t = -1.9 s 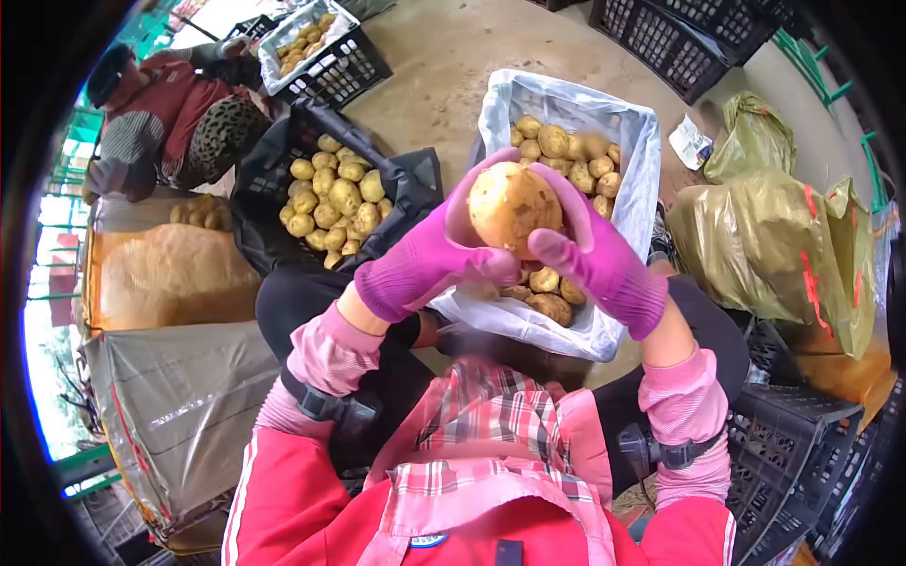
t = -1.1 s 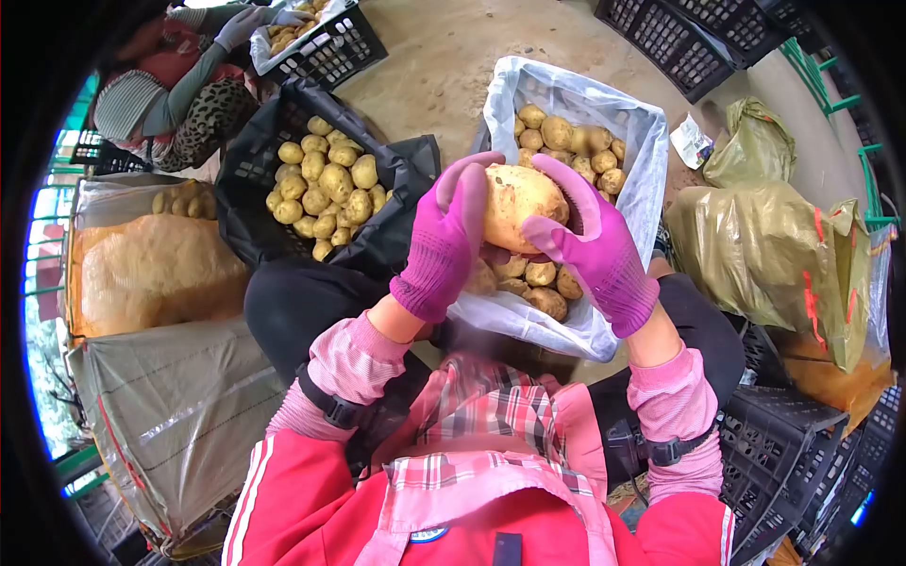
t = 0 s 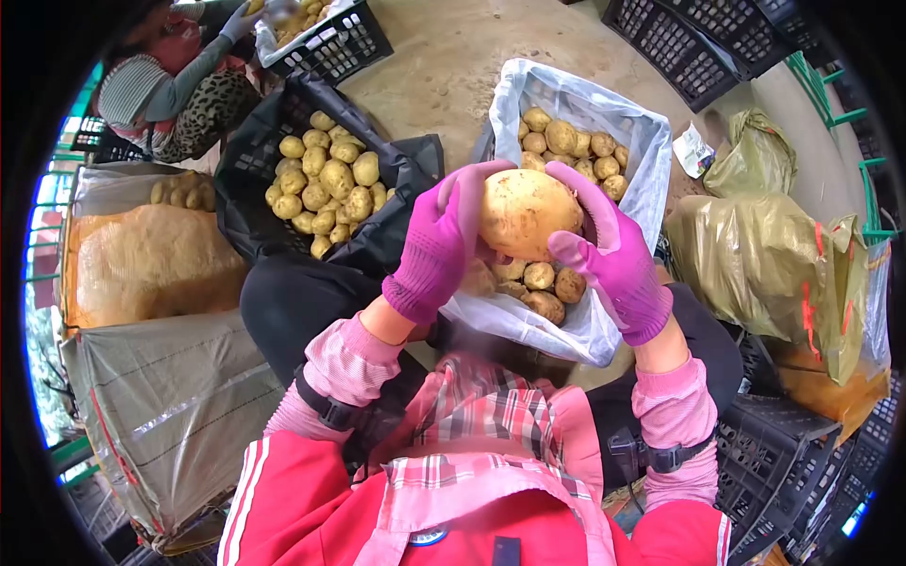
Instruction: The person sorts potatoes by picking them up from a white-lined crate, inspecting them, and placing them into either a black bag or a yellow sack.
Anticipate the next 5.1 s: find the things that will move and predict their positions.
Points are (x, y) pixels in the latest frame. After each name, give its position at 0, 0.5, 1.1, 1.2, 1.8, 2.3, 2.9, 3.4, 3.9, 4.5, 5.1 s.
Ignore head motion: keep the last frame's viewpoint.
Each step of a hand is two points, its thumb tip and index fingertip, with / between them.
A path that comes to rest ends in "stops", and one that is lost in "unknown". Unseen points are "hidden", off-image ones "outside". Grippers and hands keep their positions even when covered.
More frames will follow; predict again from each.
large yellow potato: (529, 214) (533, 205) (535, 209) (534, 207) (395, 177) (366, 169) stops
round yellow potato: hidden hidden hidden hidden (506, 261) (506, 261) (524, 278) (529, 213) (555, 228) (523, 201) (490, 259)
left hand: (489, 172)/(509, 174) (494, 181)/(524, 180) (506, 189)/(513, 157) (495, 175)/(506, 145) (356, 172)/(370, 166) (531, 226)/(532, 206) (546, 288)/(544, 266) (578, 240)/(562, 178) (571, 268)/(555, 166) (493, 179)/(531, 167) (526, 250)/(527, 197)
right hand: (551, 240)/(552, 178) (539, 239)/(556, 160) (557, 221)/(564, 161) (558, 223)/(568, 154) (602, 160)/(592, 147) (763, 150)/(735, 124) (793, 210)/(764, 182) (609, 239)/(620, 180) (591, 160)/(560, 175) (561, 175)/(555, 149) (507, 221)/(500, 182)

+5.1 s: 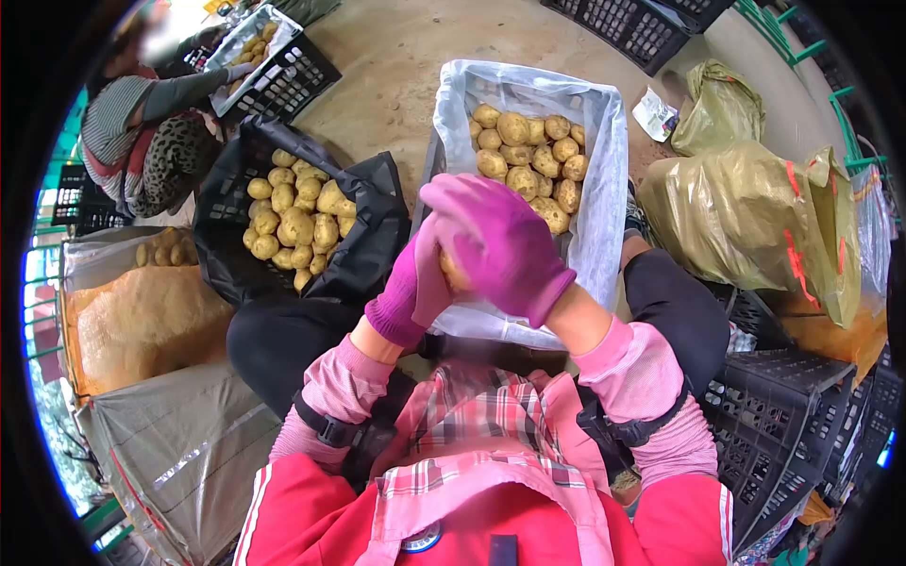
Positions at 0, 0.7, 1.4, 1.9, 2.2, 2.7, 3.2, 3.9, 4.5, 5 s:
round yellow potato: (464, 263) (294, 229) (294, 229) (294, 229) (294, 229) (294, 229) (294, 229) (294, 229) hidden hidden
dirt-speckled yellow potato: hidden (496, 263) (534, 220) (479, 233) (495, 211) (508, 219) (507, 227) (506, 218) (293, 229) (293, 229)
large oval potato: hidden hidden hidden hidden hidden hidden hidden hidden (467, 285) (500, 257)
left hand: (477, 253)/(467, 201) (531, 233)/(526, 227) (561, 253)/(549, 195) (461, 221)/(450, 194) (438, 188)/(456, 181) (451, 202)/(477, 183) (473, 203)/(478, 191) (458, 199)/(485, 192) (313, 224)/(332, 204) (489, 272)/(499, 259)
right hand: (445, 230)/(433, 193) (725, 176)/(717, 134) (654, 198)/(659, 163) (450, 277)/(469, 197) (516, 223)/(487, 176) (522, 234)/(493, 186) (500, 223)/(497, 186) (495, 240)/(504, 175) (587, 159)/(576, 129) (750, 165)/(722, 134)

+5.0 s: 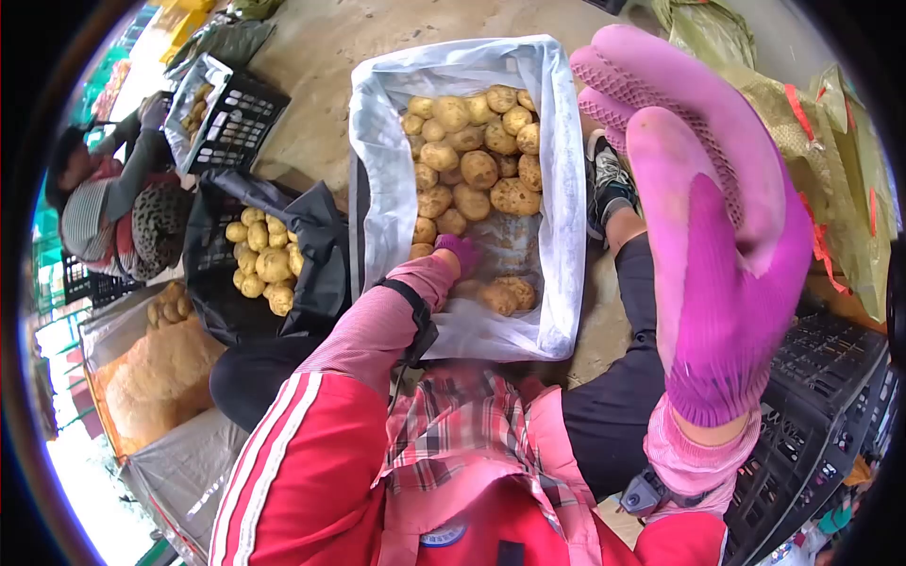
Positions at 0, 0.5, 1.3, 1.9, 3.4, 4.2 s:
large oval potato: (464, 258) (468, 254) (278, 327) (301, 300) (336, 302) (367, 257)
left hand: (467, 268)/(477, 252) (467, 268)/(471, 239) (351, 327)/(336, 228) (287, 265)/(342, 227) (387, 301)/(314, 257) (326, 264)/(326, 236)
right hand: (673, 100)/(620, 52) (558, 134)/(538, 63) (344, 246)/(348, 223) (339, 220)/(349, 184) (288, 288)/(274, 258) (329, 316)/(332, 225)

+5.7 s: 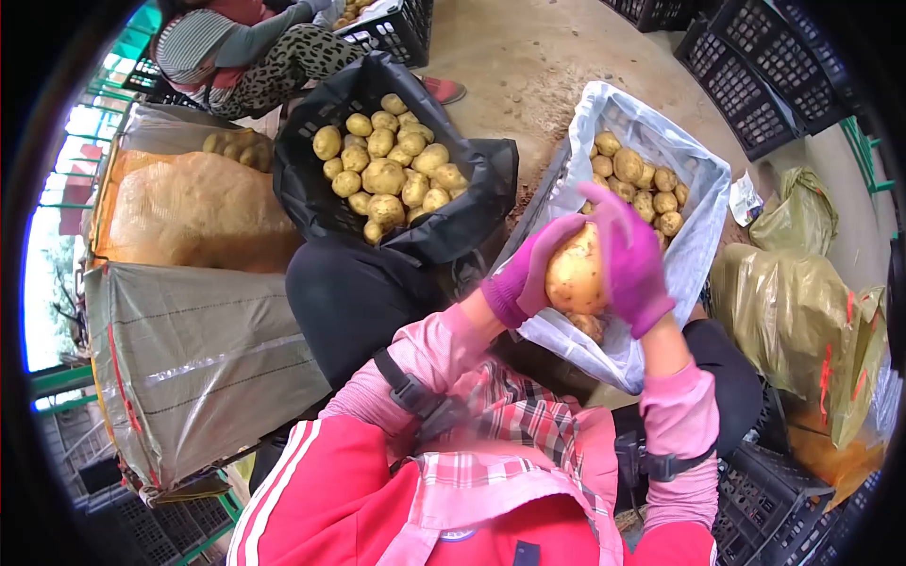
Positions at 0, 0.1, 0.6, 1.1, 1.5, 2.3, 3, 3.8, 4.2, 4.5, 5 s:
large oval potato: (580, 269) (555, 238) (391, 210) stops
brownish yellow potato: hidden hidden (620, 330) (595, 320) (681, 294) (674, 289) (643, 255) (579, 281) (583, 265) (568, 276) (563, 196)
left hand: (582, 267)/(576, 211) (531, 192)/(575, 189) (535, 186)/(541, 178) (577, 334)/(583, 321) (614, 247)/(627, 248) (605, 292)/(611, 235) (603, 228)/(586, 199) (590, 274)/(601, 242) (565, 225)/(584, 221) (566, 241)/(579, 223) (610, 262)/(609, 249)
right hand: (600, 212)/(586, 192) (643, 185)/(646, 173) (738, 223)/(729, 191) (786, 276)/(780, 246) (745, 266)/(736, 239) (618, 243)/(616, 204) (583, 281)/(608, 215) (569, 260)/(567, 217) (565, 243)/(578, 204) (602, 193)/(590, 191) (787, 239)/(771, 207)

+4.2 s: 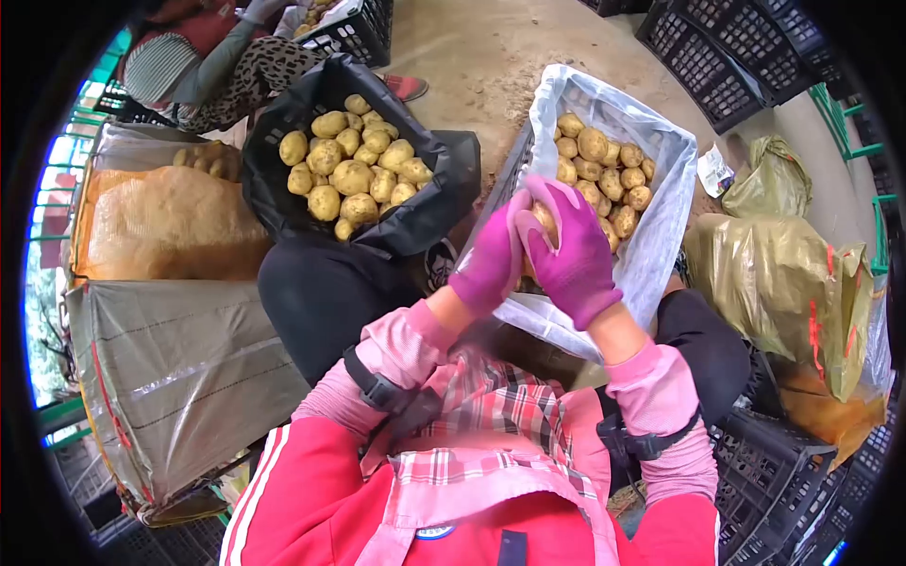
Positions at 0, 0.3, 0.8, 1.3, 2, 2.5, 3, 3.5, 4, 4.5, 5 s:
brownish yellow potato: (541, 226) (526, 238) (514, 161) hidden hidden hidden hidden hidden hidden hidden hidden
mud-patched oval potato: (600, 299) (600, 299) (600, 299) (567, 272) (688, 234) (616, 199) (607, 201) (635, 213) (632, 192) (586, 192) (562, 170)
left hand: (528, 201)/(548, 197) (529, 215)/(541, 197) (579, 238)/(578, 226) (553, 284)/(553, 260) (595, 236)/(578, 160) (595, 259)/(587, 176) (592, 257)/(582, 173) (600, 263)/(599, 173) (581, 204)/(578, 167) (568, 176)/(564, 183) (547, 161)/(550, 170)
right hand: (528, 216)/(538, 178) (564, 167)/(552, 168) (753, 188)/(733, 161) (803, 239)/(793, 210) (603, 237)/(608, 187) (587, 186)/(590, 176) (616, 174)/(597, 169) (620, 175)/(596, 176) (626, 176)/(606, 157) (588, 187)/(587, 169) (613, 169)/(573, 160)

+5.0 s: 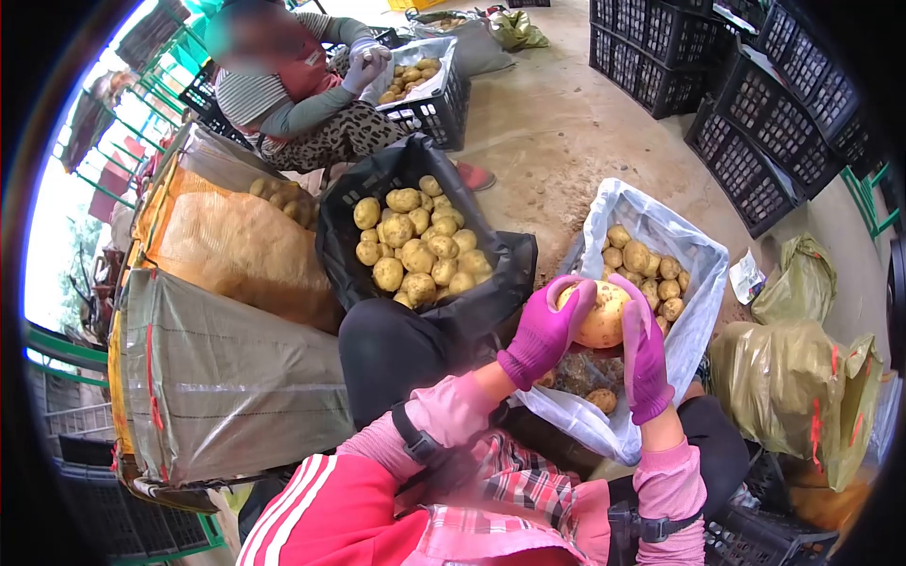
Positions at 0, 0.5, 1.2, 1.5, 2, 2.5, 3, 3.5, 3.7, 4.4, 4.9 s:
mud-patched oval potato: (597, 313) (600, 312) (601, 316) (611, 322) (617, 332) (607, 334) (598, 329) (601, 319) (590, 322) (519, 274) hidden
left hand: (592, 285)/(594, 290) (586, 278)/(595, 273) (587, 285)/(598, 281) (601, 295)/(611, 295) (600, 342)/(609, 300) (601, 308)/(601, 310) (586, 311)/(582, 297) (600, 305)/(601, 291) (572, 293)/(587, 291) (499, 259)/(506, 253) (569, 298)/(567, 272)
right hand: (642, 297)/(613, 284) (650, 291)/(612, 278) (605, 323)/(613, 282) (613, 334)/(625, 291) (604, 360)/(638, 298) (598, 339)/(627, 298) (600, 327)/(619, 295) (599, 329)/(614, 293) (586, 322)/(594, 290) (583, 284)/(574, 278) (722, 273)/(711, 251)

